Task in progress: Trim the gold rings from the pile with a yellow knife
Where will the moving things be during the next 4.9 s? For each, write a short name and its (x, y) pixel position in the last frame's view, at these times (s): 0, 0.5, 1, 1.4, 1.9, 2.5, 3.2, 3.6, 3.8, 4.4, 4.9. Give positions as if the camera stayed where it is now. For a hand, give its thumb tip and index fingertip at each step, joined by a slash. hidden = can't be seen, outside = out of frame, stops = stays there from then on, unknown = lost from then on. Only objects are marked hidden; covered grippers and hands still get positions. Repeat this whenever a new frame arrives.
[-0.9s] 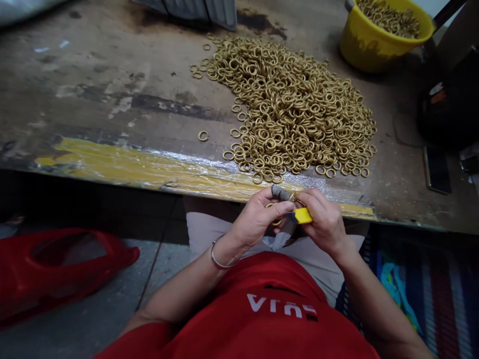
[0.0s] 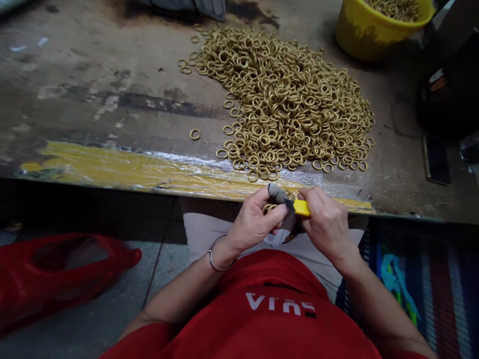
yellow utility knife: (300, 207) (319, 196) (326, 203) (317, 203) (298, 206) (318, 168) (318, 206) (303, 213) (304, 213) (330, 168) (322, 203)
bunch of gold rings: (269, 208) (271, 219) (267, 209) (273, 208) (267, 207) hidden hidden hidden hidden (282, 212) hidden
gold ring: (289, 196) (291, 205) (302, 195) (295, 198) (291, 195) (276, 220) hidden hidden hidden hidden hidden
left hand: (290, 206)/(285, 207) (294, 221)/(288, 220) (287, 205)/(286, 189) (296, 205)/(296, 204) (288, 202)/(284, 205) (275, 224)/(271, 228) (295, 214)/(293, 215) (296, 215)/(294, 213) (296, 217)/(295, 213) (291, 201)/(294, 205) (299, 205)/(297, 213)
right hand: (302, 201)/(296, 202) (300, 198)/(295, 203) (308, 192)/(311, 204) (301, 191)/(298, 207) (299, 204)/(295, 207) (323, 170)/(318, 169) (304, 204)/(301, 211) (310, 211)/(301, 210) (310, 204)/(303, 205) (324, 170)/(325, 176) (308, 201)/(303, 204)

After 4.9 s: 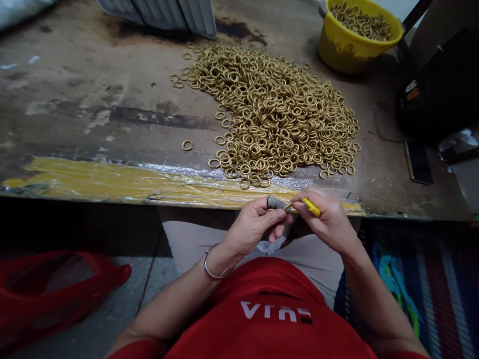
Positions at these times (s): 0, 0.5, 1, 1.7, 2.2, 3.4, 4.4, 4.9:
yellow utility knife: (311, 207) (295, 213) (325, 176) (308, 187) (304, 195) (291, 205) (246, 194) (265, 193)
gold ring: (288, 206) (286, 203) (282, 217) hidden hidden hidden hidden hidden
gold ring: hidden hidden hidden hidden hidden (273, 201) (220, 216) hidden
left hand: (288, 210)/(287, 218) (284, 211)/(281, 216) (281, 217)/(281, 216) (297, 202)/(295, 200) (275, 242)/(268, 240) (271, 206)/(268, 210) (227, 213)/(234, 213) (251, 204)/(251, 199)
right hand: (297, 206)/(293, 210) (301, 206)/(294, 208) (321, 178)/(325, 180) (298, 187)/(299, 192) (295, 195)/(295, 201) (281, 206)/(282, 212) (254, 192)/(249, 192) (245, 185)/(255, 193)

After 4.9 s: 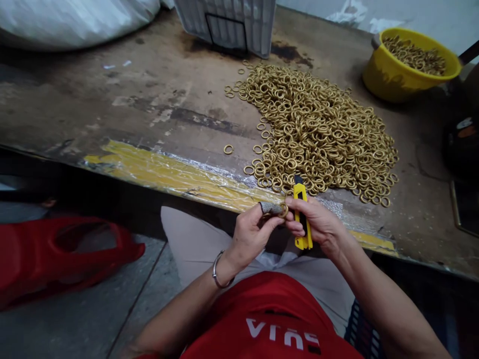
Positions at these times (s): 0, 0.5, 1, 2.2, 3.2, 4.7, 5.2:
yellow utility knife: (301, 212) (296, 222) (285, 204) (315, 212) (333, 215) hidden hidden
left hand: (282, 219)/(282, 214) (288, 220)/(283, 222) (277, 222)/(270, 230) (312, 201)/(303, 203) (309, 230)/(302, 222) unknown
right hand: (284, 201)/(288, 209) (302, 224)/(296, 224) (297, 208)/(290, 206) (324, 211)/(309, 198) (312, 209)/(307, 211) unknown

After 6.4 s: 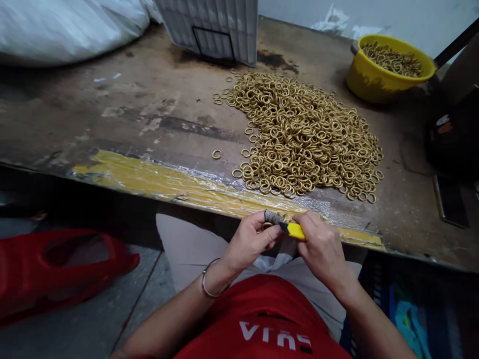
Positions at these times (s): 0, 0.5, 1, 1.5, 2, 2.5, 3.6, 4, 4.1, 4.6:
yellow utility knife: (295, 230) (298, 204) (292, 187) (306, 219) (294, 228) (296, 193) (292, 223) (287, 201) (276, 193) (295, 205)
bunch of gold rings: (266, 226) (258, 230) (250, 233) (265, 228) (266, 223) (251, 229) (262, 223) (250, 242) (246, 238) (249, 217)
gold ring: (287, 218) (282, 232) hidden hidden hidden hidden hidden hidden hidden hidden
gold ring: hidden hidden hidden (286, 221) (288, 216) (267, 227) hidden hidden hidden hidden
left hand: (286, 226)/(282, 229) (280, 239)/(277, 245) (264, 213)/(266, 223) (284, 227)/(286, 223) (284, 223)/(278, 228) (270, 235)/(271, 238) (281, 224)/(276, 224) (268, 222)/(260, 231) (262, 218)/(258, 225) (267, 214)/(270, 210)
right hand: (299, 228)/(291, 226) (309, 206)/(297, 202) (285, 189)/(285, 194) (287, 208)/(293, 223) (300, 227)/(293, 227) (301, 194)/(294, 191) (300, 221)/(288, 218) (296, 203)/(286, 197) (286, 197)/(277, 192) (274, 197)/(283, 209)

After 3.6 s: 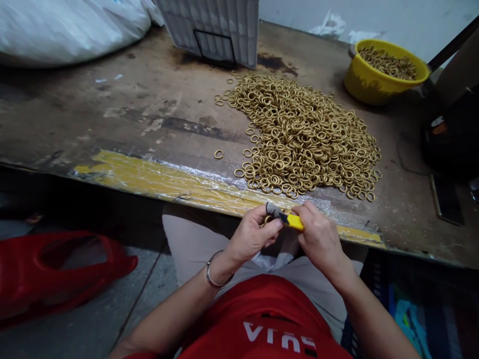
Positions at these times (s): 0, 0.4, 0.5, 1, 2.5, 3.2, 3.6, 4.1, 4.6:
yellow utility knife: (294, 221) (288, 200) (277, 192) (297, 202) (281, 192) (305, 210) (292, 224) (295, 198) (307, 204)
bunch of gold rings: (266, 220) (255, 238) (250, 235) (252, 215) hidden hidden hidden hidden hidden
gold ring: hidden hidden hidden hidden hidden (280, 214) (284, 213) (278, 238) hidden
left hand: (284, 221)/(279, 222) (271, 219)/(264, 228) (266, 215)/(262, 223) (270, 212)/(273, 208) (281, 258)/(276, 255) (285, 224)/(283, 227) (284, 224)/(280, 226) (280, 245)/(272, 245) (276, 210)/(278, 213)
right hand: (301, 219)/(290, 216) (297, 201)/(287, 196) (288, 195)/(279, 191) (277, 195)/(285, 207) (293, 195)/(289, 196) (286, 210)/(282, 214) (300, 216)/(291, 217) (303, 199)/(297, 198) (288, 203)/(288, 213)

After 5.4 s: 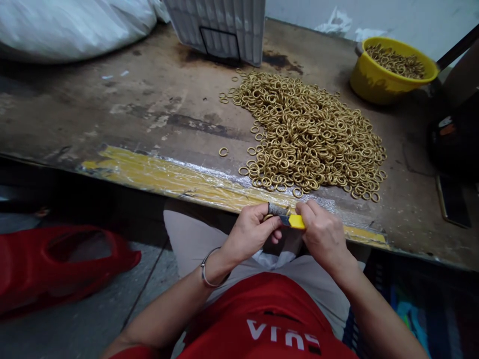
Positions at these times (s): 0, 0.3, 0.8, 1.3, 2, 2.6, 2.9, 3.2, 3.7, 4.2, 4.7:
yellow utility knife: (296, 221) (327, 196) (304, 213) (300, 220) (302, 195) (305, 192) (316, 198) (310, 208) (304, 212) (336, 195) (323, 209)
gold ring: (289, 210) (283, 219) hidden hidden hidden hidden hidden hidden hidden hidden hidden
gold ring: hidden hidden (285, 212) (289, 210) (275, 218) hidden hidden hidden hidden hidden hidden
gold ring: hidden hidden hidden hidden hidden (286, 192) (295, 203) (298, 197) (299, 199) (296, 200) (294, 207)
left hand: (288, 219)/(284, 224) (284, 225)/(278, 230) (281, 209)/(278, 212) (289, 212)/(283, 218) (277, 227)/(273, 232) (274, 200)/(270, 205) (292, 197)/(288, 203) (298, 203)/(292, 205) (300, 207)/(293, 209) (292, 216)/(288, 216) (289, 209)/(284, 209)
right hand: (305, 215)/(296, 215) (321, 198)/(315, 196) (293, 212)/(296, 220) (305, 219)/(294, 214) (310, 198)/(302, 194) (294, 190)/(289, 195) (299, 196)/(293, 200) (312, 209)/(299, 199) (316, 214)/(305, 207) (319, 191)/(316, 202) (299, 209)/(295, 210)

